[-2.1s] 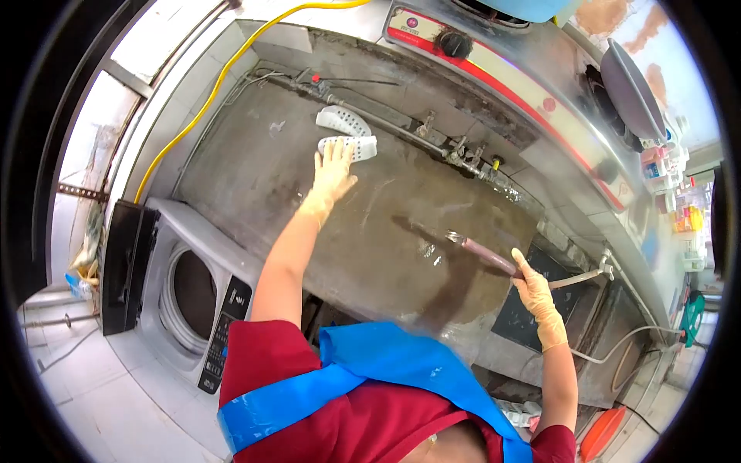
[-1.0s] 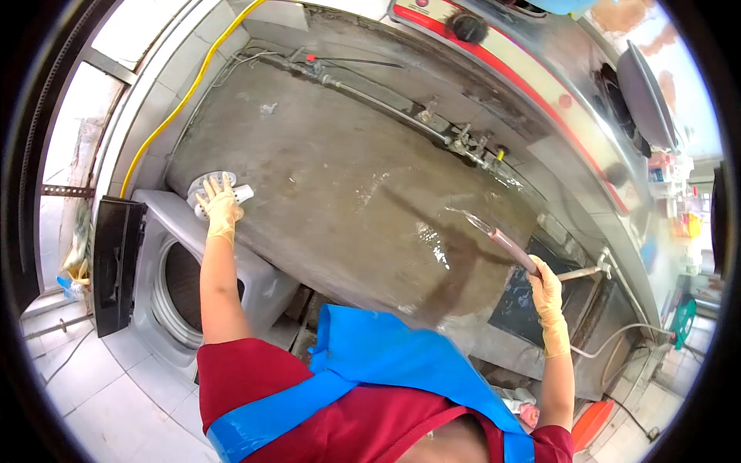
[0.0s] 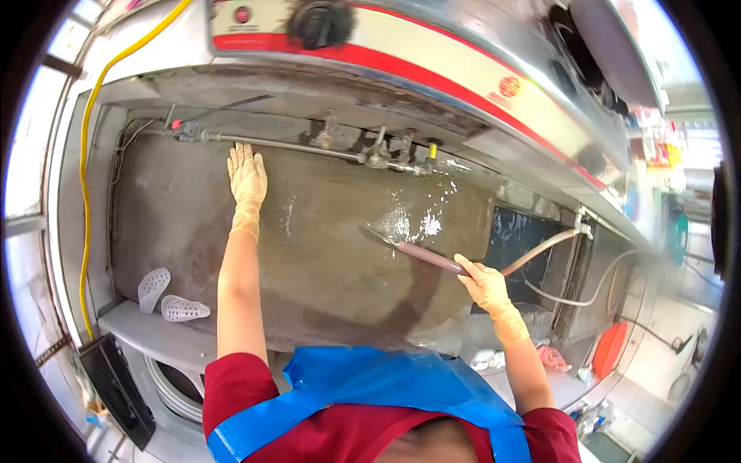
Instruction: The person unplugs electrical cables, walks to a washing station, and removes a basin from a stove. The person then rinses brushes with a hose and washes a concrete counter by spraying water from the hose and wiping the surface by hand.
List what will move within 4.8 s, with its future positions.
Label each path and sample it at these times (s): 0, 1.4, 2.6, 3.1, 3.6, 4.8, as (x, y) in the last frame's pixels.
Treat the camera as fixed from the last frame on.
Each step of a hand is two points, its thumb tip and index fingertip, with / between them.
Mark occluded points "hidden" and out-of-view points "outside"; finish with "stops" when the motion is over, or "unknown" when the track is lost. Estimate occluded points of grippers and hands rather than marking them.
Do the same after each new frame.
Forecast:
pink rubber hose: (456, 269) (454, 271) (472, 335) (502, 336) (504, 329) (455, 310)
left hand: (259, 157)/(246, 145) (276, 182)/(249, 164) (300, 320)/(271, 309) (397, 333)/(374, 319) (454, 332)/(457, 312) (302, 228)/(294, 203)
right hand: (462, 281)/(458, 257) (464, 281)/(457, 263) (479, 342)/(474, 330) (505, 344)/(503, 330) (505, 336)/(505, 322) (459, 318)/(457, 304)

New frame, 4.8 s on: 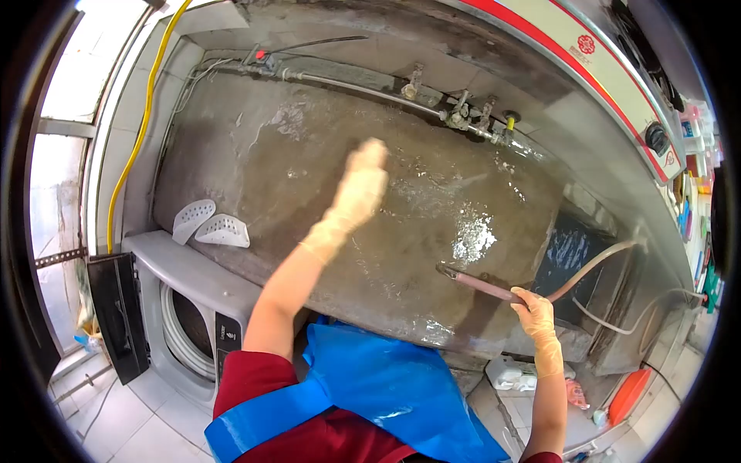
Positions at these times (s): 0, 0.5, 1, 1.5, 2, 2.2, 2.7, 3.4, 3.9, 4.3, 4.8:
pink rubber hose: (512, 297) (505, 295) (515, 309) (521, 258) (534, 243) (528, 248) (517, 251) (511, 260) (517, 287) (530, 302) (532, 322)
left hand: (372, 172)/(368, 147) (357, 106)/(351, 93) (558, 223)/(566, 206) (318, 136)/(297, 119) (326, 231)/(293, 213) (394, 267)/(387, 236) (294, 167)/(272, 149) (321, 86)/(316, 72) (533, 195)/(531, 180) (316, 157)/(296, 147) (535, 217)/(537, 202)
right hand: (514, 307)/(516, 290) (510, 304)/(513, 289) (514, 316)/(518, 302) (524, 271)/(527, 252) (536, 256)/(536, 236) (531, 262)/(531, 242) (522, 264)/(523, 246) (516, 272)/(517, 254) (520, 297)/(523, 281) (530, 312)/(535, 297) (532, 330)/(537, 316)

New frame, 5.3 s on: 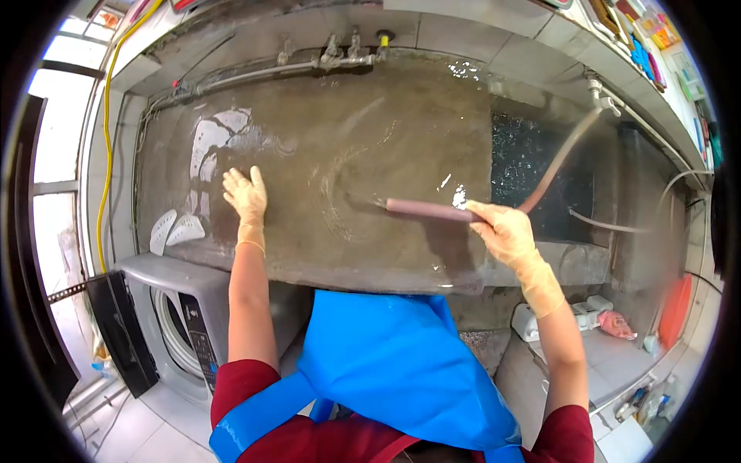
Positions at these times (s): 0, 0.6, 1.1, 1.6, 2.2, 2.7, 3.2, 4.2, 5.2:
pink rubber hose: (468, 216) (499, 255) (544, 247) (473, 225) (437, 180) (433, 182) (451, 209) (445, 185) (456, 213)
left hand: (261, 169)/(237, 168) (380, 274)/(350, 223) (483, 252)/(475, 202) (327, 226)/(296, 217) (194, 167)/(176, 182) (280, 90)/(277, 77) (480, 141)/(496, 128) (275, 135)/(263, 124) (253, 173)/(228, 174)
right hand: (476, 227)/(471, 207) (507, 263)/(504, 247) (546, 259)/(546, 242) (480, 234)/(475, 215) (444, 193)/(437, 173) (440, 191)/(436, 174) (455, 217)/(454, 200) (449, 195)/(446, 177) (464, 224)/(460, 206)

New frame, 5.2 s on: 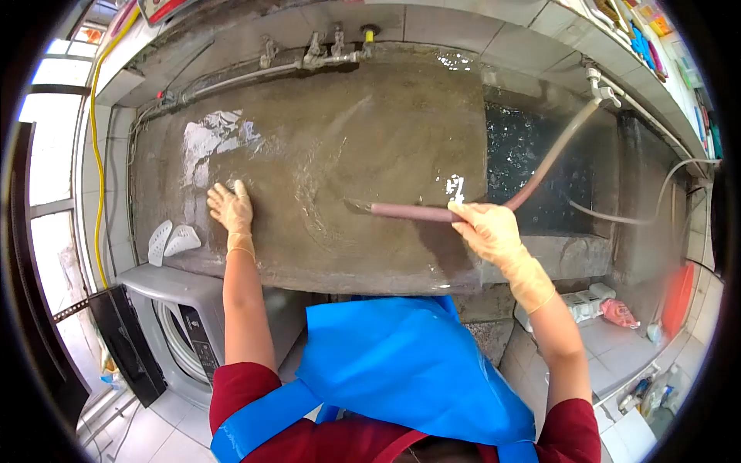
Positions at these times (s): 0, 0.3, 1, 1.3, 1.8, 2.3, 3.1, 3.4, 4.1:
pink rubber hose: (450, 215) (453, 225) (530, 231) (529, 223) (425, 182) (403, 141) (501, 205) (441, 188) (408, 144)
left hand: (243, 180)/(219, 182) (305, 231)/(272, 208) (478, 227)/(465, 177) (444, 200)/(452, 180) (256, 203)/(225, 208) (198, 114)/(193, 109) (508, 115)/(502, 96) (394, 130)/(399, 112) (229, 174)/(202, 159)
right hand: (459, 226)/(454, 208) (463, 234)/(457, 216) (531, 243)/(533, 224) (530, 234)/(533, 217) (434, 194)/(427, 173) (411, 150)/(405, 132) (464, 207)/(466, 192) (441, 198)/(440, 181) (418, 153)/(411, 131)

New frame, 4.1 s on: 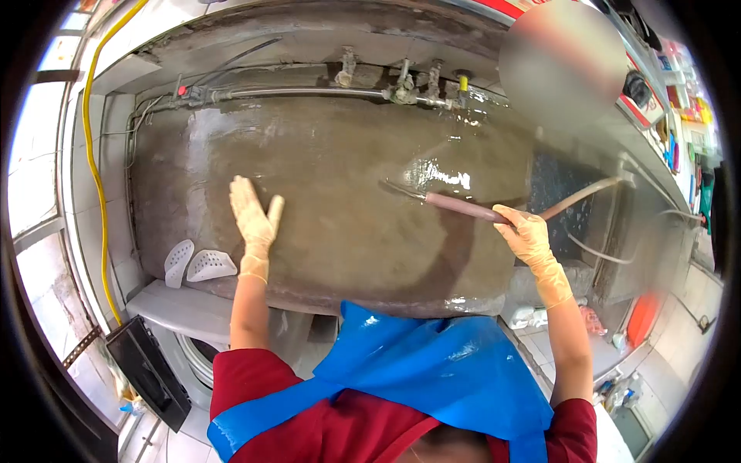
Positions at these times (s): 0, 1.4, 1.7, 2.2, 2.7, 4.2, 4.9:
pink rubber hose: (493, 216) (500, 238) (499, 234) (530, 260) (510, 255) (580, 284) (568, 231)
left hand: (278, 199)/(243, 179) (274, 169)/(247, 167) (303, 108)/(296, 98) (518, 145)/(512, 122) (451, 170)/(448, 142) (512, 268)/(508, 234) (519, 263)/(522, 220)
right hand: (500, 226)/(499, 207) (501, 247)/(506, 231) (498, 244)/(502, 226) (506, 262)/(508, 250) (503, 259)/(505, 247) (552, 284)/(553, 275) (535, 239)/(532, 238)

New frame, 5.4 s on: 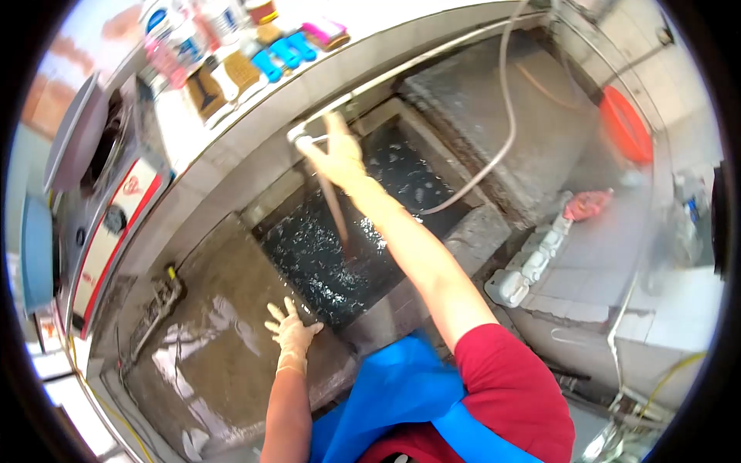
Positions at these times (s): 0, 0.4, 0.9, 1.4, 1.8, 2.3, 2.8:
pink rubber hose: (335, 208) (335, 208) (335, 208) (347, 192) (367, 236) (462, 207) (467, 197)
left hand: (322, 330)/(286, 300) (323, 332)/(285, 299) (312, 312)/(298, 293) (358, 208)/(352, 207) (366, 250)/(368, 252) (386, 218)/(404, 220) (334, 150)/(308, 130)
right hand: (301, 148)/(329, 113) (294, 153)/(320, 124) (450, 319)/(459, 296) (515, 331)/(518, 318) (455, 255)/(446, 261) (440, 171)/(437, 170) (456, 164)/(452, 156)

